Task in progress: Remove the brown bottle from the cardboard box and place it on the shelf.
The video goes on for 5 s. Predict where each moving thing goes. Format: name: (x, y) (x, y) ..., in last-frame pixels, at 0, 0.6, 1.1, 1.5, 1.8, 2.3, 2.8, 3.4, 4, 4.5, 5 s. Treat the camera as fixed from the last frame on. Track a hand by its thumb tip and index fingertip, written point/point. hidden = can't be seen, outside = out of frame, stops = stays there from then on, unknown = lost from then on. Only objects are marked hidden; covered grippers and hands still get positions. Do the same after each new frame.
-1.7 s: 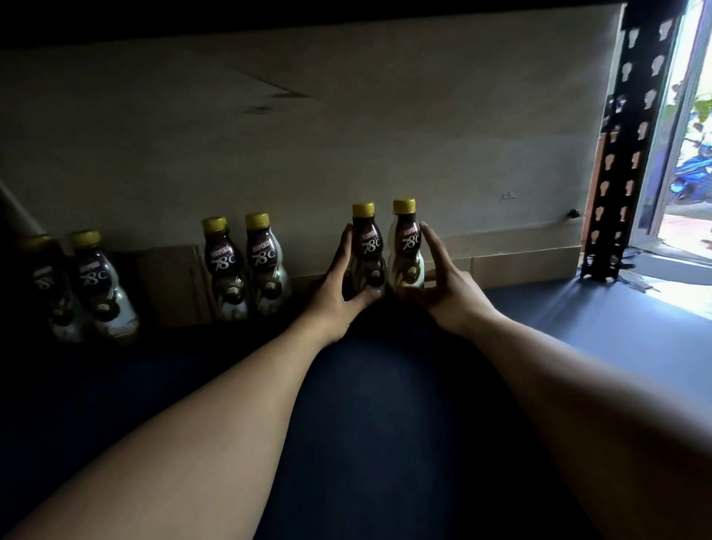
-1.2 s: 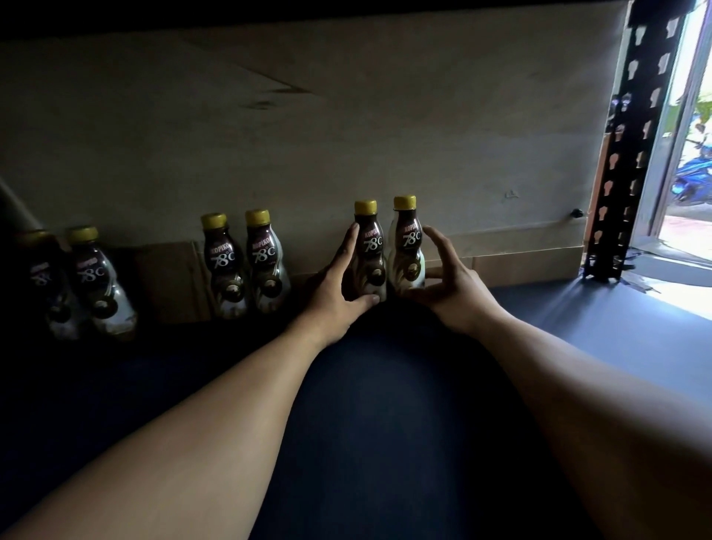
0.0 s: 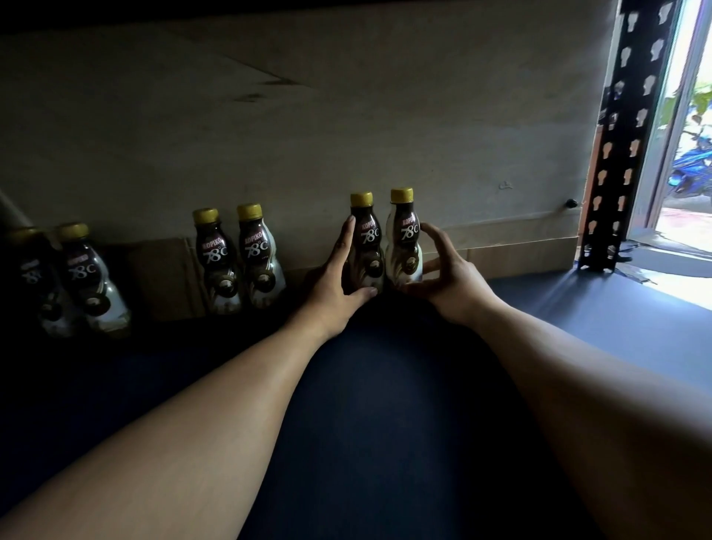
left hand: (373, 291)/(348, 219) (375, 291)/(326, 219) (355, 362)/(327, 315) outside unknown
right hand: (400, 286)/(420, 221) (396, 279)/(434, 221) (441, 340)/(458, 301) outside outside outside outside outside outside outside outside

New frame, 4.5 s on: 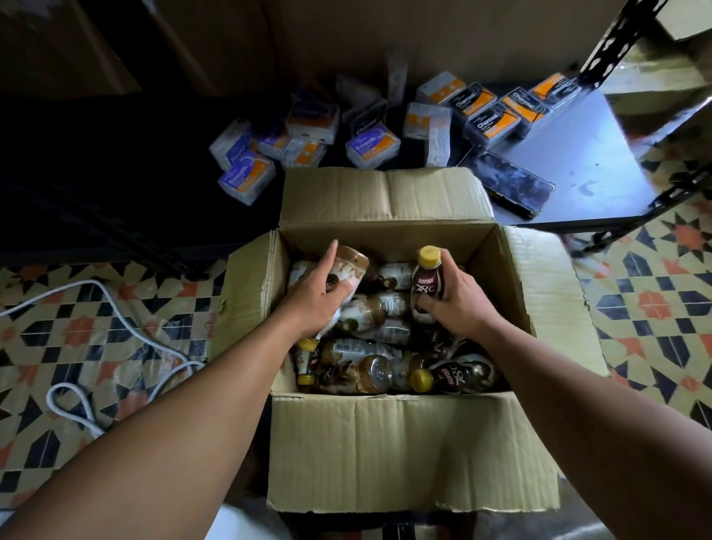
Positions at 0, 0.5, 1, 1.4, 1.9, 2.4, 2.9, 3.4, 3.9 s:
brown coffee bottle with yellow cap: (335, 292) (337, 296) (355, 279) (355, 290) (358, 308) (353, 290) (394, 235) hidden hidden
brown coffee bottle with yellow cap: (427, 287) (425, 294) (425, 298) (430, 293) (428, 304) (421, 284) (491, 209) hidden hidden
left hand: (353, 280)/(335, 239) (357, 282)/(334, 274) (364, 281)/(343, 259) (360, 261)/(341, 245) (366, 276)/(356, 250) (358, 259)/(348, 241) (394, 144)/(377, 103) unknown
right hand: (415, 299)/(422, 262) (414, 287)/(426, 252) (421, 279)/(430, 250) (425, 272)/(435, 248) (448, 271)/(437, 264) (424, 266)/(429, 241) (474, 155)/(491, 115) unknown

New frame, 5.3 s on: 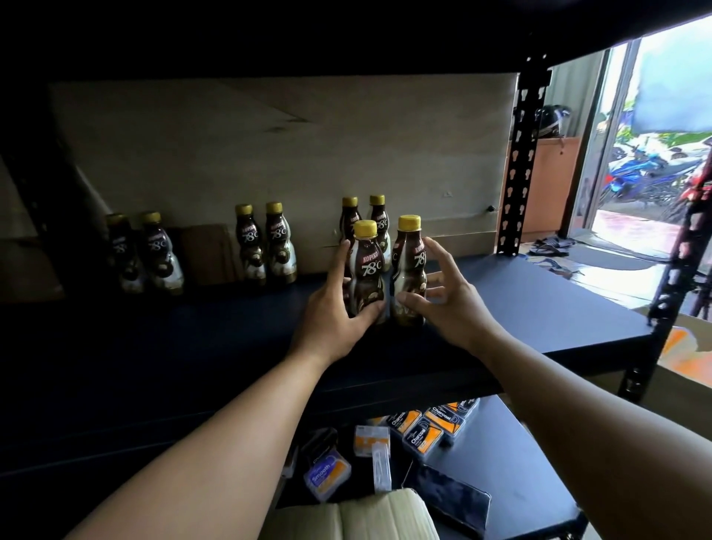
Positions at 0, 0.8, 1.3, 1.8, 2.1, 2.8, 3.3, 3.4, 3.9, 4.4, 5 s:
brown coffee bottle with yellow cap: (367, 274) (369, 274) (370, 272) (416, 256) (443, 243) (455, 224) stops
brown coffee bottle with yellow cap: (408, 272) (405, 271) (406, 269) (447, 255) (472, 242) (480, 223) stops
left hand: (384, 303)/(346, 239) (381, 304)/(351, 242) (384, 304)/(357, 235) (426, 283)/(408, 222) (453, 269)/(437, 213) (462, 248)/(448, 202) (458, 255)/(448, 205) (459, 255)/(448, 205) (457, 255)/(449, 206) (459, 256)/(448, 206) (462, 262)/(429, 208)
right hand: (398, 298)/(424, 236) (394, 307)/(416, 244) (394, 307)/(423, 229) (437, 290)/(461, 218) (463, 274)/(484, 209) (477, 250)/(492, 201) (478, 252)/(493, 203) (477, 252)/(491, 204) (478, 252)/(493, 204) (481, 252)/(495, 206) (474, 248)/(505, 208)

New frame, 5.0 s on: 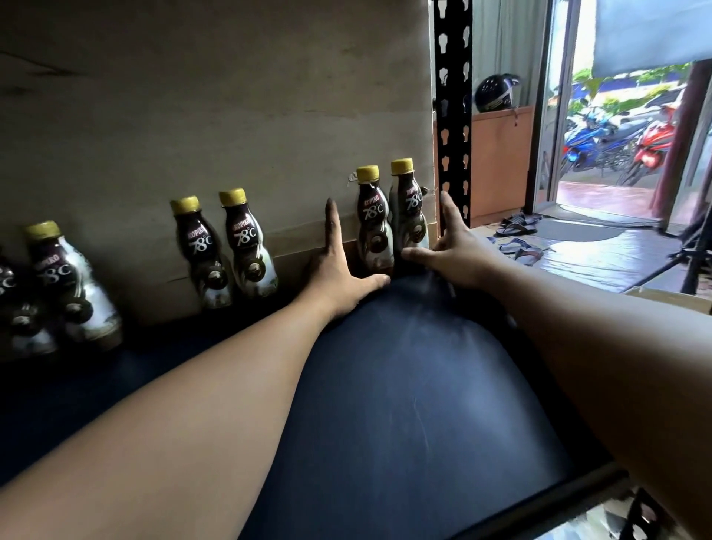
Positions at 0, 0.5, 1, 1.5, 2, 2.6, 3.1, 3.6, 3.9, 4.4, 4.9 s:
left hand: (387, 276)/(326, 200) (343, 420)/(320, 368) unknown
right hand: (402, 252)/(442, 187) (420, 363)/(437, 332) outside outside outside outside outside outside outside outside outside

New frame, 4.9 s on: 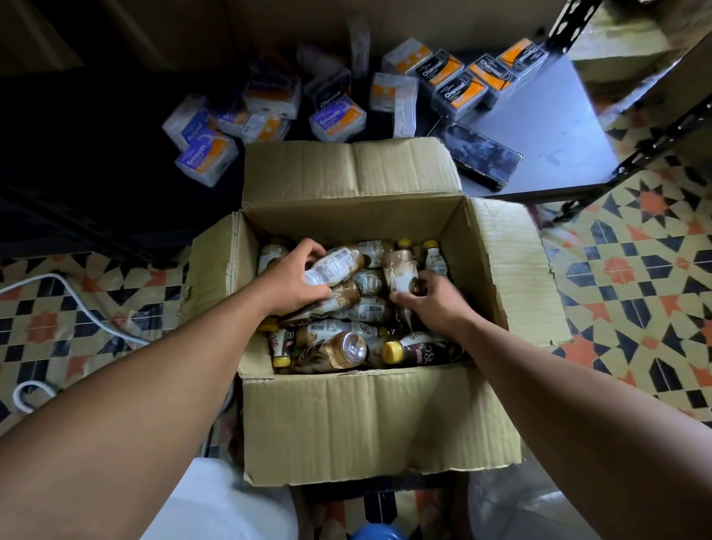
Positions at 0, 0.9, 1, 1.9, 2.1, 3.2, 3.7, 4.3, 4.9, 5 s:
brown coffee bottle with yellow cap: (327, 269) (321, 256) (327, 248) (348, 159) outside hidden hidden hidden hidden hidden
brown coffee bottle with yellow cap: (404, 285) (406, 257) (406, 259) (458, 137) outside hidden hidden hidden hidden hidden
left hand: (335, 295)/(327, 257) (329, 264)/(310, 243) (333, 250)/(319, 233) (377, 108)/(358, 49) outside unknown
right hand: (389, 294)/(406, 279) (401, 250)/(418, 236) (397, 246)/(413, 236) (451, 90)/(488, 39) unknown

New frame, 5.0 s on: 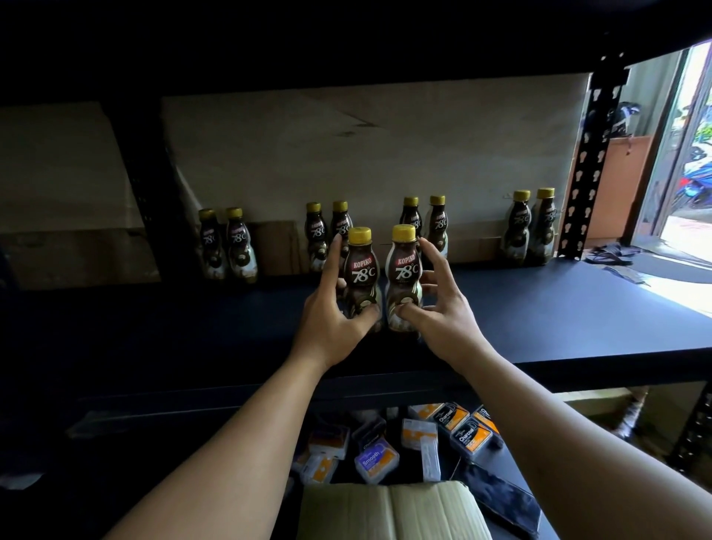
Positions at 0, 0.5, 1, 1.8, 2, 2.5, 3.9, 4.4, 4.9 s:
brown coffee bottle with yellow cap: (360, 279) (361, 280) (341, 283) (239, 275) (233, 269) (239, 264) stops
brown coffee bottle with yellow cap: (403, 279) (402, 280) (380, 281) (278, 273) (272, 268) (276, 262) stops
left hand: (377, 308)/(338, 238) (378, 309)/(340, 236) (357, 310)/(325, 238) (257, 297)/(217, 234) (251, 293)/(213, 232) (255, 286)/(221, 233) (252, 296)/(220, 238) (253, 295)/(225, 237) (251, 302)/(209, 239)
right hand: (399, 307)/(419, 237) (398, 307)/(418, 237) (374, 310)/(391, 233) (272, 296)/(281, 225) (265, 289)/(275, 221) (270, 286)/(280, 226) (271, 289)/(288, 229) (279, 288)/(284, 230) (273, 290)/(306, 232)

